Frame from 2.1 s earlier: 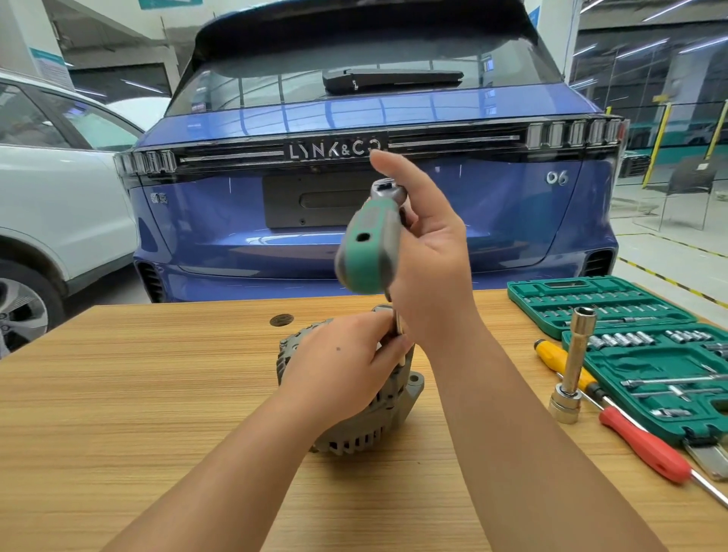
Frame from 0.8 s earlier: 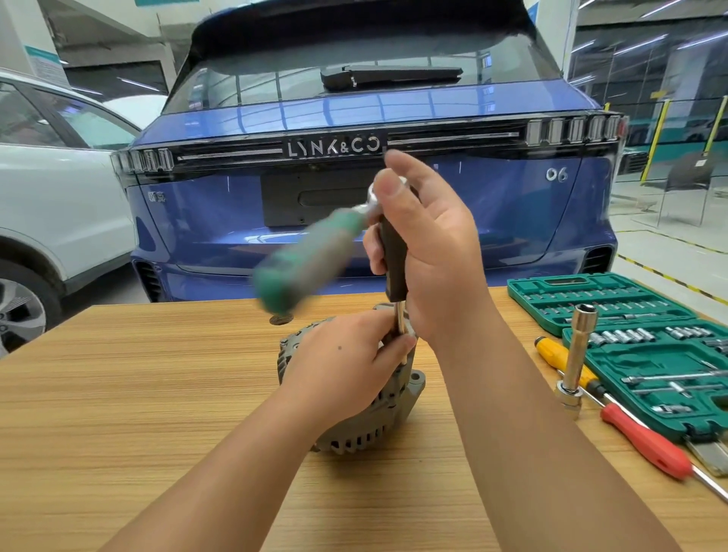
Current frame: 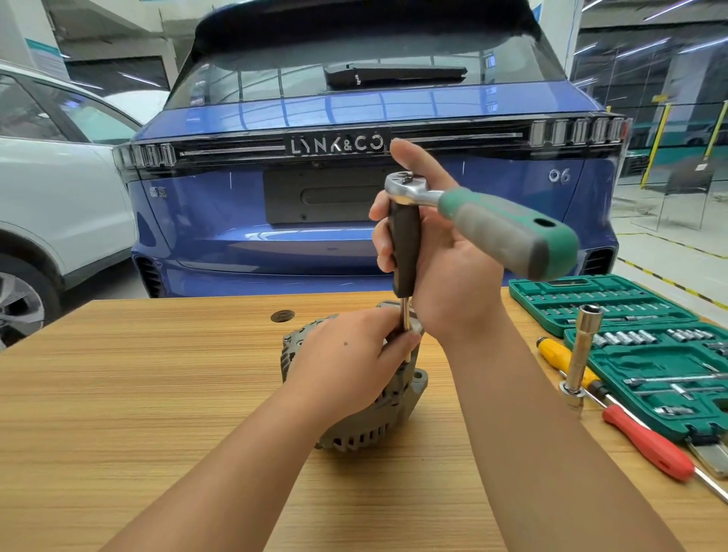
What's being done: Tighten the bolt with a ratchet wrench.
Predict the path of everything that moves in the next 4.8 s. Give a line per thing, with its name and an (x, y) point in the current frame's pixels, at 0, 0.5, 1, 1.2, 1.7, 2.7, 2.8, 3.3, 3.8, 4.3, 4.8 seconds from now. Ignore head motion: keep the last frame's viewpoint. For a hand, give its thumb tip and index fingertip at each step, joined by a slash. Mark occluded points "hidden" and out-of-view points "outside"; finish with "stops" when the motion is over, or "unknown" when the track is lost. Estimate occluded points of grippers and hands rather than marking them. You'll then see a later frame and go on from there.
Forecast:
green-handled ratchet wrench: (478, 219) (409, 167) (408, 228) (422, 233) (447, 160) (344, 167) (407, 163) (530, 190) (398, 238) (524, 162) (454, 220)
black-handled socket driver: (405, 259) (414, 276) (406, 300) (399, 270) (414, 262) (413, 281) (416, 270) (404, 265) (406, 316) (404, 264) (407, 255)
right hand: (410, 187)/(381, 149) (386, 183)/(395, 207) (405, 207)/(382, 154) (426, 182)/(378, 160) (384, 193)/(386, 182) (391, 173)/(393, 190) (386, 187)/(391, 202) (378, 199)/(389, 161) (405, 178)/(385, 161) (378, 200)/(396, 160) (418, 176)/(387, 152)

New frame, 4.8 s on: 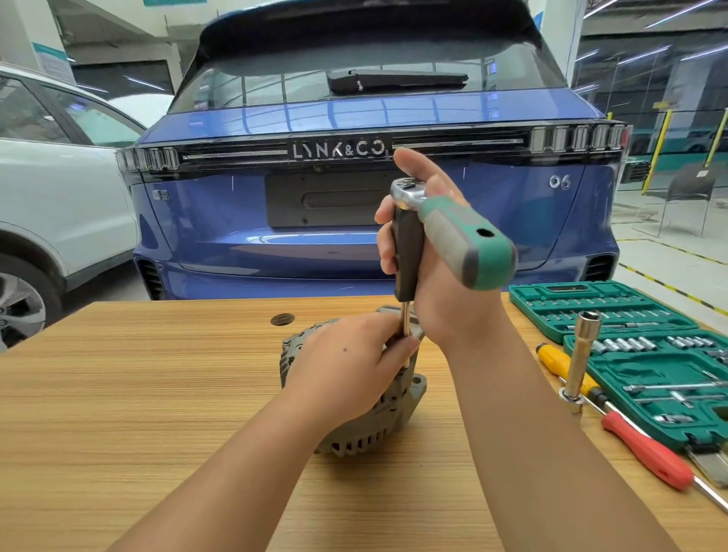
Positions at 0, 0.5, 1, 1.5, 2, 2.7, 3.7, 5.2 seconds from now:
grey metal alternator: (357, 394) (357, 393) (354, 392) (355, 389) (344, 380) stops
green-handled ratchet wrench: (453, 228) (478, 172) (508, 220) (546, 167) (655, 208) outside (724, 548) hidden
black-handled socket driver: (406, 262) (413, 269) (408, 226) (405, 271) (428, 285) (504, 430) (517, 424) (613, 409)
left hand: (412, 329)/(402, 350) (414, 332)/(404, 351) (416, 323)/(394, 359) (409, 315)/(409, 337) (431, 321)/(433, 343) (493, 441)/(496, 464) (523, 433)/(524, 468) (548, 458)/(542, 501)
right hand: (417, 184)/(387, 159) (386, 199)/(402, 184) (373, 193)/(382, 180) (389, 158)/(398, 149) (425, 160)/(437, 145) (558, 322)/(512, 362) (625, 431)/(604, 400) (616, 346)/(599, 353)

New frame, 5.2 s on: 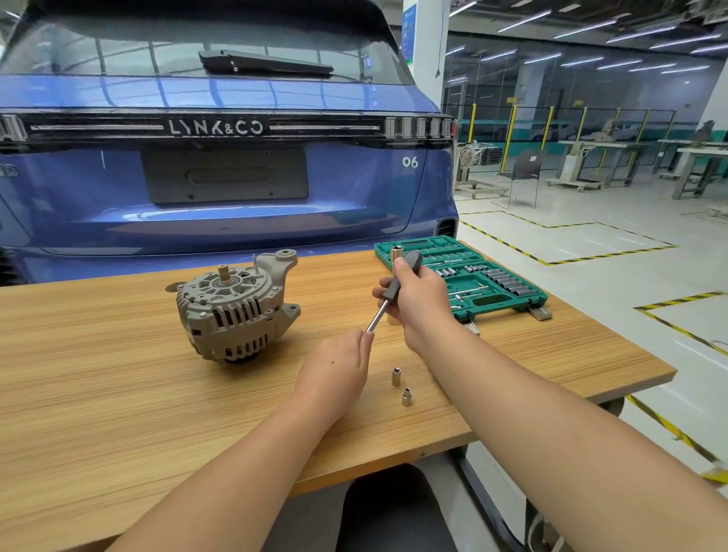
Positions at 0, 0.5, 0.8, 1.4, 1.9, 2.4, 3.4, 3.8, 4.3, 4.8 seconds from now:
black-handled socket driver: (392, 291) (391, 288) (453, 275) (422, 346) (419, 379) (416, 367) stops
small steel socket: hidden hidden hidden (369, 332) (381, 353) stops
left hand: (365, 329)/(363, 354) (363, 309)/(353, 337) (342, 322)/(329, 354) (373, 330)/(371, 334) (386, 351)/(385, 341) (356, 358)/(358, 338) (190, 291)/(224, 286) (167, 298)/(206, 300) (129, 293)/(201, 287) (141, 294)/(203, 288)
right hand: (401, 260)/(393, 266) (407, 255)/(398, 265) (471, 257)/(457, 264) (399, 318)/(407, 322) (395, 354)/(405, 340) (354, 298)/(369, 289) (258, 278)/(278, 288) (274, 277)/(260, 283) (290, 266)/(259, 275) (296, 267)/(260, 277)

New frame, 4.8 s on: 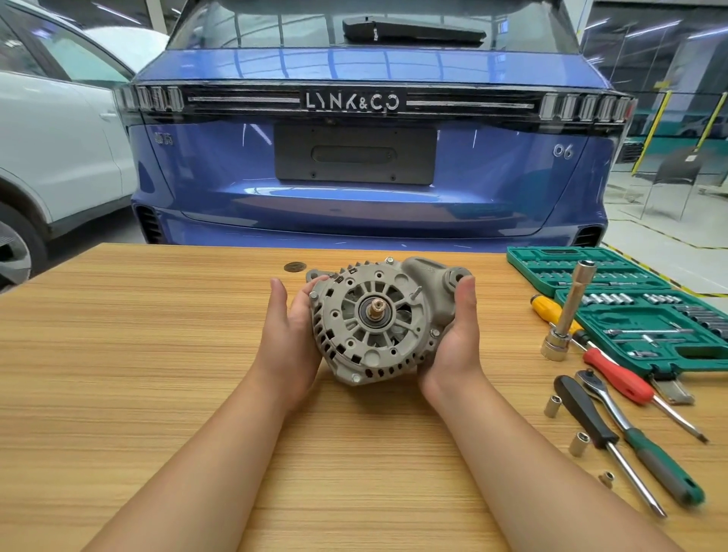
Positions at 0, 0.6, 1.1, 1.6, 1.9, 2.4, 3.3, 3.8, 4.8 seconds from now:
grey metal alternator: (381, 320) (389, 326) (401, 326) (391, 336) (382, 330) (365, 330) (372, 342) (361, 326) (359, 321)
left hand: (281, 278)/(337, 279) (298, 284)/(340, 291) (293, 277)/(329, 262) (303, 288)/(352, 285) (289, 284)/(354, 290) (283, 278)/(352, 303) (330, 307)/(354, 314) (300, 276)/(350, 297) (328, 286)/(343, 282)
right hand: (462, 274)/(405, 277) (475, 279)/(418, 279) (486, 278)/(429, 281) (492, 275)/(420, 280) (461, 281)/(423, 287) (440, 282)/(413, 274) (405, 289)/(402, 259) (382, 248)/(374, 249) (367, 289)/(370, 248)

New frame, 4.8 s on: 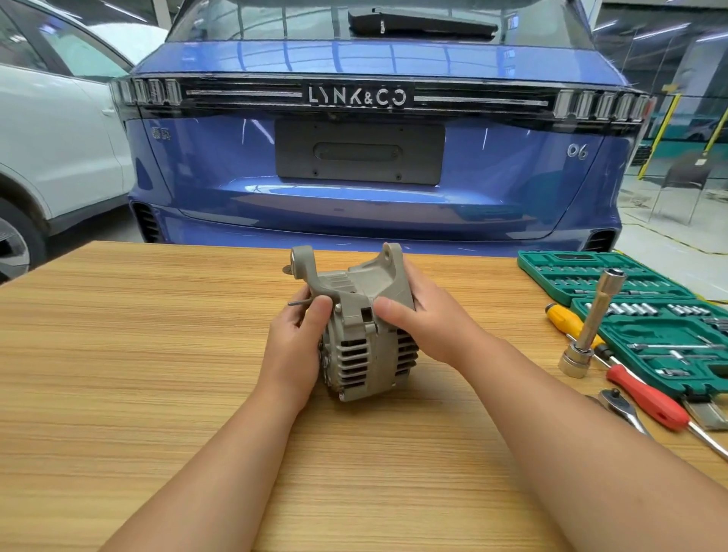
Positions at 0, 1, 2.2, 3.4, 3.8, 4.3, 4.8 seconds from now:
grey metal alternator: (359, 332) (335, 322) (320, 317) (388, 327) (387, 324) (379, 329) (372, 338)
left hand: (326, 294)/(343, 288) (278, 263)/(331, 282) (268, 275)/(310, 293) (357, 289)/(363, 277) (387, 324)/(332, 268) (356, 317)/(326, 271) (331, 295)/(357, 297)
right hand: (369, 298)/(373, 252) (326, 235)/(343, 251) (333, 276)/(352, 282) (438, 302)/(434, 328) (434, 338)/(414, 336) (417, 348)/(433, 293) (416, 316)/(423, 297)

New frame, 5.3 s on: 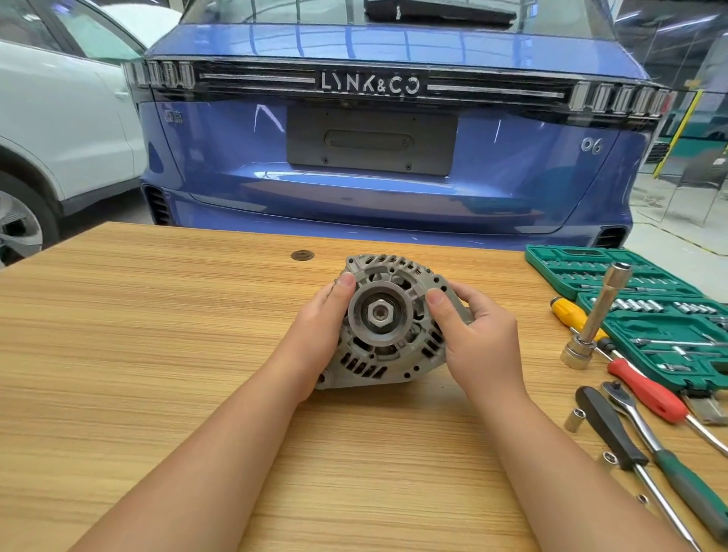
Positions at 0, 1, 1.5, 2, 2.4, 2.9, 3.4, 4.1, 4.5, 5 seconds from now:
grey metal alternator: (384, 319) (386, 330) (387, 325) (396, 331) (396, 332) (389, 326) (398, 341) (409, 351) (410, 343) (409, 344)
left hand: (353, 271)/(370, 280) (356, 287)/(349, 282) (360, 299)/(347, 275) (372, 313)/(356, 270) (355, 272)/(379, 291) (340, 286)/(357, 285) (358, 309)/(353, 273) (345, 299)/(352, 264) (348, 298)/(364, 277) (305, 286)/(364, 284)
right hand: (436, 291)/(440, 280) (449, 300)/(429, 321) (453, 305)/(429, 313) (465, 297)/(442, 332) (437, 300)/(413, 321) (435, 308)/(414, 297) (446, 318)/(427, 300) (454, 324)/(449, 294) (455, 326)/(452, 288) (470, 299)/(449, 286)

